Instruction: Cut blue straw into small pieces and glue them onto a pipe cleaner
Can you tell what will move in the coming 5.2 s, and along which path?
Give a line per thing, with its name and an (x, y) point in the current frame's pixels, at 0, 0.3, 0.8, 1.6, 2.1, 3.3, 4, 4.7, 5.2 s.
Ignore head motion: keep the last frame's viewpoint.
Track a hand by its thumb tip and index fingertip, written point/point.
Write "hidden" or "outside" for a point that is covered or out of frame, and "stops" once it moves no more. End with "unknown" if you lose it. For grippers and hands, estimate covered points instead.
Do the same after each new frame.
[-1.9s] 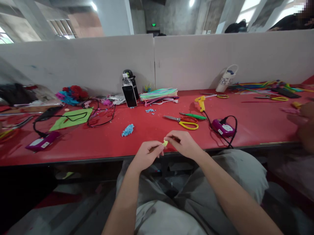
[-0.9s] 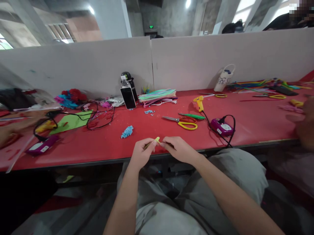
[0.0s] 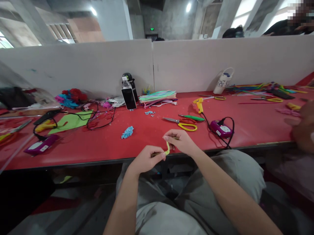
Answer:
yellow pipe cleaner: (168, 149) (168, 152) (156, 139) (167, 147) (161, 149) (168, 147) (165, 143) (160, 140) (173, 155)
left hand: (165, 155)/(164, 162) (167, 154)/(166, 163) (157, 140)/(158, 145) (166, 148)/(166, 151) (160, 150)/(163, 154) (167, 150)/(166, 155) (164, 147)/(168, 154) (160, 144)/(161, 147) (170, 158)/(169, 162)
right hand: (164, 138)/(165, 140) (160, 142)/(161, 144) (160, 145)/(157, 143) (165, 141)/(167, 146) (164, 146)/(165, 149) (167, 140)/(173, 147) (166, 139)/(170, 146) (163, 147)/(168, 153) (166, 149)/(169, 152)

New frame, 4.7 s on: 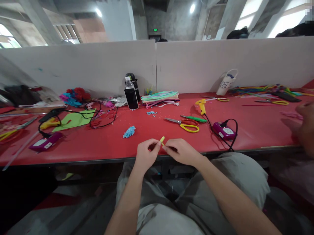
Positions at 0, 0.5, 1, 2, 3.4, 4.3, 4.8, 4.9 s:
yellow pipe cleaner: (162, 140) (175, 156) (164, 138) (174, 155) (164, 143) (172, 144) (167, 144) (166, 144)
left hand: (161, 144)/(163, 147) (172, 158)/(171, 163) (162, 143)/(164, 143) (171, 156)/(169, 160) (164, 146)/(166, 149) (165, 147)/(166, 150) (163, 143)/(162, 151) (163, 143)/(161, 152)
right hand: (165, 147)/(170, 153) (168, 149)/(170, 152) (164, 144)/(168, 149) (167, 151)/(169, 151) (166, 146)/(159, 139) (166, 145)/(166, 148) stops

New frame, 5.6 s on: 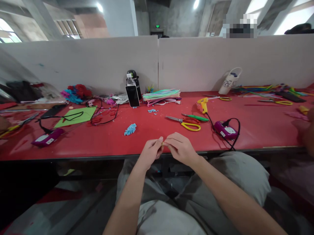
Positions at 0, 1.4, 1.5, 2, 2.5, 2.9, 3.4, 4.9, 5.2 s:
yellow pipe cleaner: (163, 145) (164, 141) (164, 140) (164, 140) (163, 142) (161, 138) (162, 134) (157, 116) (155, 112)
yellow hot glue gun: (203, 102) (203, 102) (203, 102) (203, 102) (203, 102) (203, 102) (203, 102) (201, 99) (197, 95)
left hand: (162, 137)/(161, 150) (161, 136)/(159, 148) (160, 136)/(158, 148) (161, 137)/(157, 148) (163, 136)/(158, 147) (159, 133)/(161, 144) (159, 135)/(162, 134) (158, 116)/(159, 120) (156, 112)/(158, 116)
right hand: (167, 144)/(164, 146) (165, 141)/(164, 140) (165, 142)/(164, 138) (165, 142)/(164, 142) (168, 142)/(163, 143) (166, 139)/(164, 140) (167, 137)/(166, 137) (197, 103)/(208, 102) (194, 100)/(194, 101)

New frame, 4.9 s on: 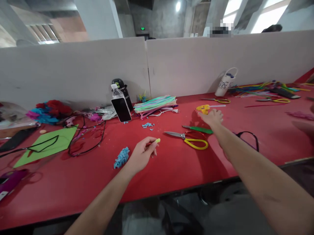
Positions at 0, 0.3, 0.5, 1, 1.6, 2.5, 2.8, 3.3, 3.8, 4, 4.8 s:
yellow pipe cleaner: (158, 141) (154, 133) (158, 134) (154, 132) (152, 130) (154, 132) stops
yellow hot glue gun: (204, 108) (200, 104) (186, 114) (173, 129) (173, 128) (173, 131) (172, 130) (172, 131) (172, 129) (174, 125) (174, 117)
left hand: (158, 142)/(160, 144) (155, 134)/(158, 137) (159, 136)/(161, 138) (154, 133)/(157, 140) (151, 134)/(153, 141) (154, 134)/(154, 144) (154, 134)/(154, 144) (154, 134)/(155, 144) (155, 135)/(157, 143) (156, 136)/(157, 144) (153, 136)/(156, 142)
right hand: (200, 113)/(211, 110) (196, 109)/(196, 110) (182, 120)/(183, 122) (170, 135)/(171, 139) (169, 135)/(170, 140) (168, 138)/(172, 143) (168, 138)/(172, 143) (169, 139)/(174, 143) (169, 135)/(171, 140) (171, 129)/(172, 130) (177, 141)/(177, 141)

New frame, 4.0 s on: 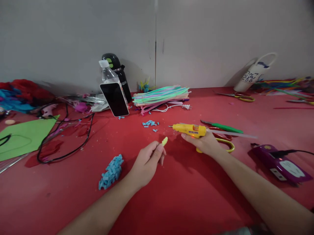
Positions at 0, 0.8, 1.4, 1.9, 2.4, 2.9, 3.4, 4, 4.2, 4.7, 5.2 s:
yellow pipe cleaner: (164, 141) (162, 141) (141, 130) (157, 122) (161, 126) (164, 126) (163, 127) (165, 128) (167, 130) (168, 131) (170, 132)
yellow hot glue gun: (191, 131) (196, 119) stops
left hand: (162, 146)/(164, 157) (159, 146)/(162, 153) (142, 138)/(147, 140) (163, 126)/(164, 132) (166, 131)/(166, 140) (167, 132)/(165, 144) (166, 133)/(163, 144) (166, 134)/(169, 133) (167, 136)/(171, 134) (169, 136)/(172, 132) (170, 137)/(173, 134)
right hand: (184, 135)/(183, 134) (194, 155)/(193, 154) (152, 129)/(155, 131) (171, 131)/(168, 130) (170, 131)/(169, 133) (170, 132)/(170, 138) (170, 136)/(169, 138) (174, 132)/(175, 133) (176, 131)/(176, 133) (176, 130)/(176, 131) (176, 130)/(177, 130)

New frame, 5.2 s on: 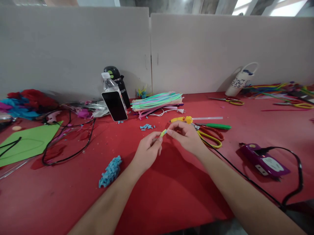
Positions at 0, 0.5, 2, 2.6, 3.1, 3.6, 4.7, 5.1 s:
left hand: (163, 137)/(166, 136) (163, 137)/(166, 136) (163, 138)/(165, 136) (163, 137)/(165, 134) (163, 139)/(165, 135) (160, 135)/(163, 138) (161, 138)/(163, 145) (161, 137)/(164, 140)

